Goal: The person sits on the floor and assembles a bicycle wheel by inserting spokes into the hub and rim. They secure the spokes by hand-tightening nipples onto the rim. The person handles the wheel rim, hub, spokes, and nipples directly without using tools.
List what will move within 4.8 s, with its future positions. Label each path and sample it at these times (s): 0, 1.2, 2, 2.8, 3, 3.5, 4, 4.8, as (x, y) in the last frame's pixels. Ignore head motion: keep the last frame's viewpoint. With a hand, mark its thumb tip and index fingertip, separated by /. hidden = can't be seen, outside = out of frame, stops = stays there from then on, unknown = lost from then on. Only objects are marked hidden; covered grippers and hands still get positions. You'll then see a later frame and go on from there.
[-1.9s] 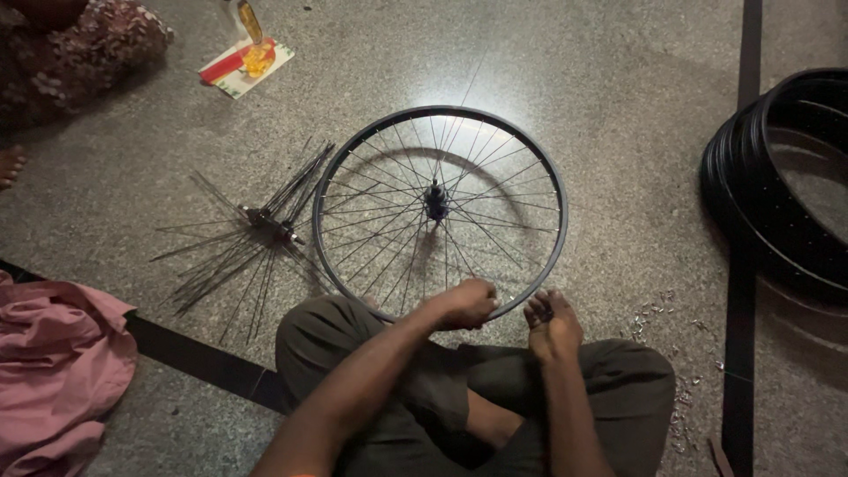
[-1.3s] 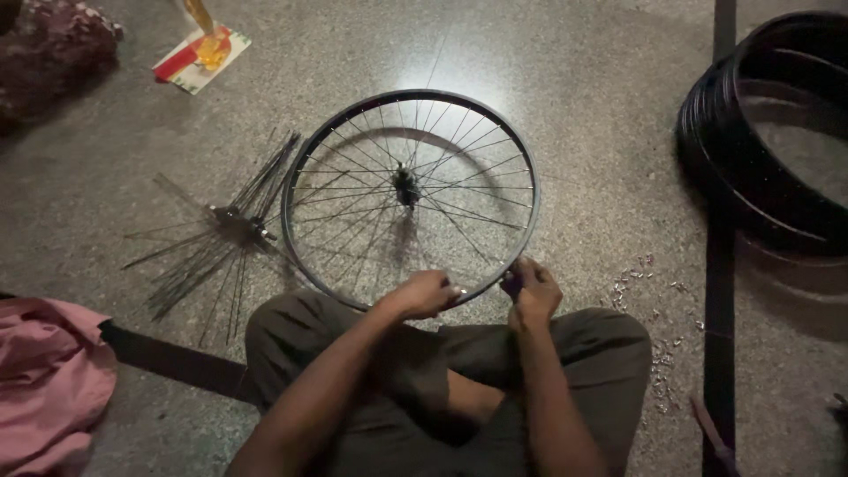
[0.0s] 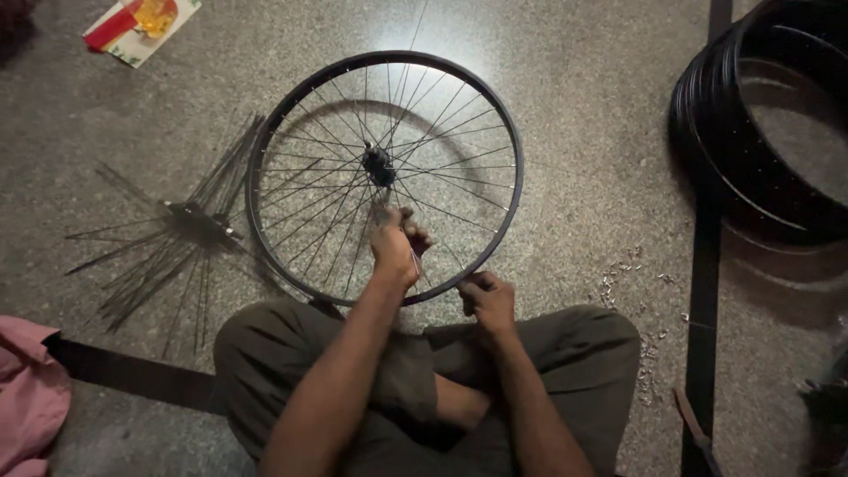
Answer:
laced black bicycle wheel: (384, 176) (384, 189) (380, 190) (383, 189) (384, 188) (382, 194) (395, 191) (402, 199)
left hand: (397, 209)/(411, 212) (459, 258)/(449, 255) (459, 262)/(443, 260) (467, 266)/(460, 271) (468, 265)/(458, 275) (468, 267)/(461, 283) (473, 275)/(462, 288) (473, 284)/(466, 297)
right hand: (462, 282)/(464, 289) (475, 287)/(477, 281) (464, 281)/(476, 281) (472, 279)/(476, 275) (475, 279)/(477, 276) (517, 267)/(516, 254) (519, 264)/(517, 257) (518, 272)/(517, 267)

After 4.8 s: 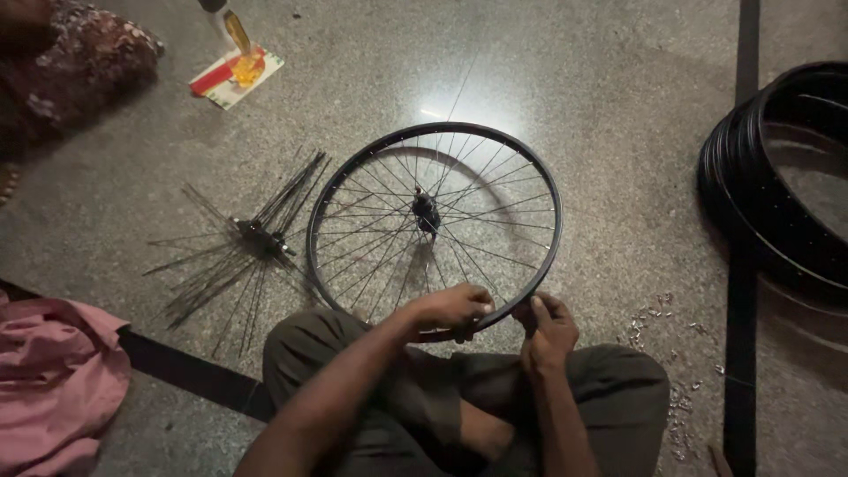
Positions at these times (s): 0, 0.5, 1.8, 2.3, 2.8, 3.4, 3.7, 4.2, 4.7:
left hand: (494, 306)/(487, 318) (482, 307)/(469, 288) (499, 291)/(491, 304) (500, 291)/(496, 303) (502, 290)/(496, 303) (500, 291)/(497, 304) (501, 293)/(496, 305) (504, 291)/(498, 302) (502, 304)/(496, 302)
right hand: (537, 299)/(537, 295) (522, 303)/(520, 297) (496, 318)/(495, 315) (514, 309)/(516, 299) (506, 314)/(511, 306) (507, 317)/(507, 311) (505, 308)/(512, 304) (506, 310)/(510, 304) (500, 312)/(501, 305)

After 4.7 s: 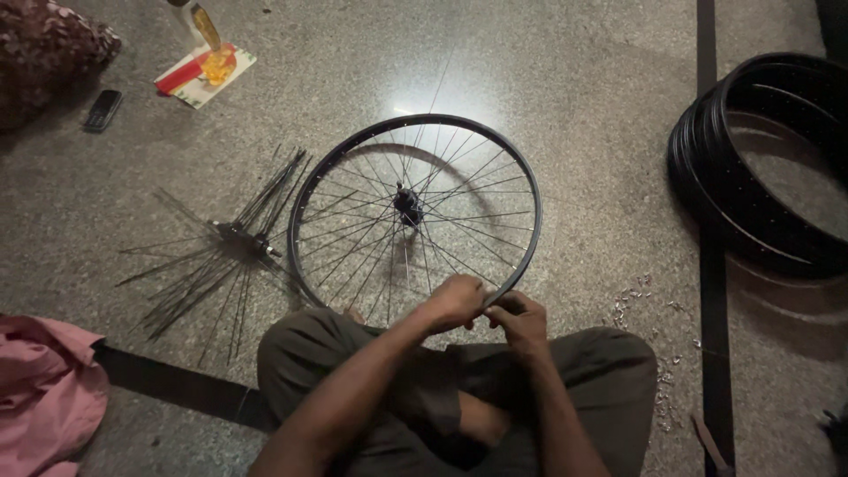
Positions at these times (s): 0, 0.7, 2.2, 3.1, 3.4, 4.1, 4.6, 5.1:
laced black bicycle wheel: (413, 220) (416, 218) (425, 217) (478, 195) (566, 86) hidden hidden (677, 3)
bare black bicycle rim: hidden hidden hidden hidden hidden (779, 157) (732, 164) (486, 200)
left hand: (491, 300)/(484, 299) (484, 289)/(473, 296) (481, 300)/(476, 304) (489, 302)/(488, 284) (486, 289)/(483, 276) (502, 303)/(495, 301) (498, 280)/(487, 285) (397, 234)/(405, 245)
right hand: (489, 309)/(490, 301) (488, 307)/(488, 300) (494, 302)/(496, 298) (538, 264)/(538, 262) (598, 167)/(597, 183) (742, 211)/(770, 193) (639, 229)/(640, 229) (477, 296)/(479, 293)

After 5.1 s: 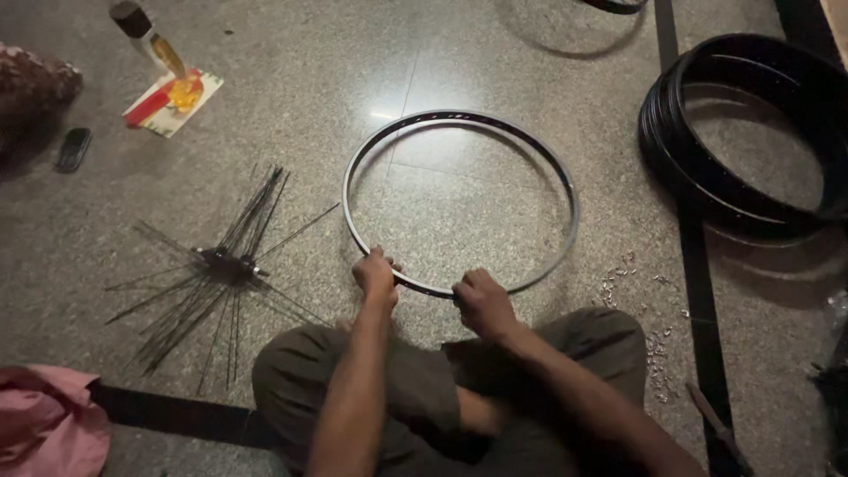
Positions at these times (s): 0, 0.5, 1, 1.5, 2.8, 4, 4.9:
bare black bicycle rim: (461, 203) (444, 206) (438, 209) (439, 212) (431, 156) (413, 130) (486, 188)
left hand: (377, 244)/(387, 253) (366, 263)/(348, 260) (442, 311)/(438, 302) (440, 304)/(438, 304) (477, 142)/(464, 129) (465, 221)/(435, 198) (382, 175)/(365, 153)
right hand: (460, 299)/(461, 297) (459, 307)/(451, 298) (477, 287)/(480, 265) (491, 270)/(498, 256) (430, 305)/(427, 303) (505, 215)/(499, 213) (567, 216)/(569, 222)

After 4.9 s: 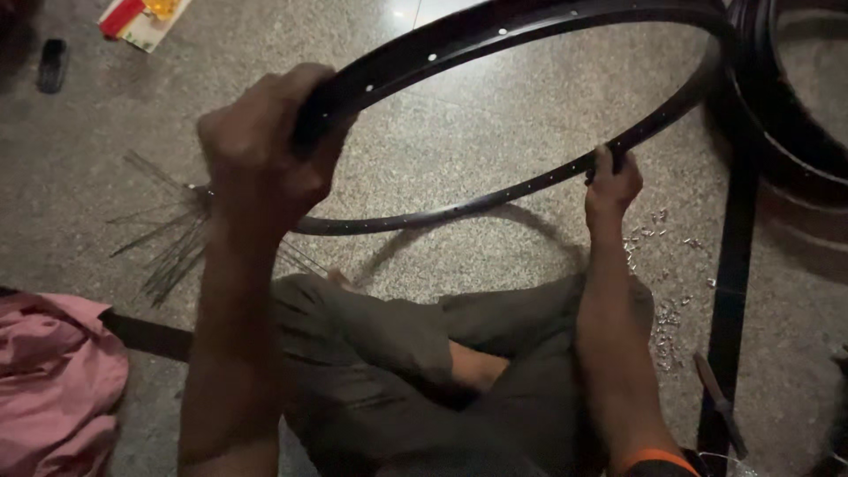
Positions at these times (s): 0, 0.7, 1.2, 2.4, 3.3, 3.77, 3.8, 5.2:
bare black bicycle rim: (504, 113) (529, 106) (552, 116) (420, 140) (431, 150) (427, 142) (425, 142) (418, 132)
wheel hub with loose spokes: (205, 201) (205, 201) (205, 201) (205, 201) (220, 193) (132, 131) (128, 128) (370, 197)
left hand: (357, 105)/(330, 75) (303, 133)/(284, 124) (310, 156)/(309, 161) (266, 133)/(224, 120) (233, 153)/(220, 147) (109, 25)/(105, 29) (95, 11)/(95, 16) (323, 24)/(335, 44)
right hand: (601, 144)/(602, 152) (594, 153)/(587, 160) (589, 155)/(581, 163) (541, 162)/(557, 157) (537, 159)/(551, 157) (523, 148)/(544, 136) (518, 146)/(539, 133) (431, 302)/(374, 227)

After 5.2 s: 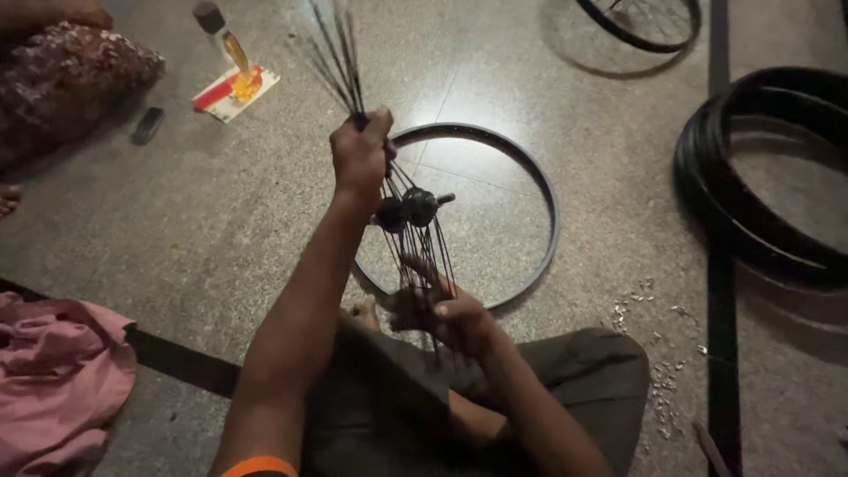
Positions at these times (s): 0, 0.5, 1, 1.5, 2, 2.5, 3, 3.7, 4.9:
bare black bicycle rim: (453, 216) (453, 216) (453, 216) (453, 216) (453, 216) (453, 216) (453, 216) (453, 216) (433, 207)
wheel hub with loose spokes: (408, 209) (444, 184) (440, 190) stops
left hand: (385, 108)/(390, 122) (400, 169)/(403, 170) (405, 193)/(401, 190) (398, 194)/(396, 193) (401, 185)/(404, 192) (435, 217)/(428, 222) (432, 217)/(427, 217) (437, 227)/(439, 225) (423, 297)/(426, 295)
right hand: (441, 312)/(400, 256) (505, 210)/(506, 205) (454, 214)/(457, 195) (484, 210)/(482, 210) (448, 247)/(440, 250) (446, 243)/(437, 249) (452, 248)/(455, 245) (440, 244)/(442, 243) (439, 251)/(445, 250)

